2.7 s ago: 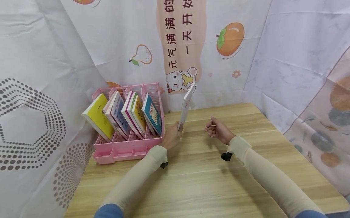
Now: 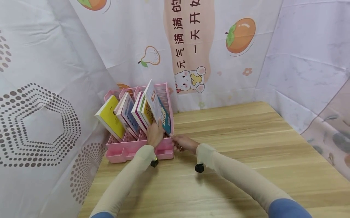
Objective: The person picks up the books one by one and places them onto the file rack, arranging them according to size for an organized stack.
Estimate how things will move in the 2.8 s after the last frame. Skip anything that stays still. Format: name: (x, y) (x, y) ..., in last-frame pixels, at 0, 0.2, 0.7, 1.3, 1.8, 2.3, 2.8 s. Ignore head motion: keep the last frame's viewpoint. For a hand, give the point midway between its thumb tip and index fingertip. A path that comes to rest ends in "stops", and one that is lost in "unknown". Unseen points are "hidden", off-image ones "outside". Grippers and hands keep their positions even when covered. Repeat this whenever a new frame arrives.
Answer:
white paperback book with colorful cartoon cover: (153, 104) (154, 105) (156, 105) (161, 112) (161, 113) (160, 108) (159, 106)
left hand: (163, 119) (166, 123) (165, 123) (168, 128) (164, 128) (163, 123) (166, 118)

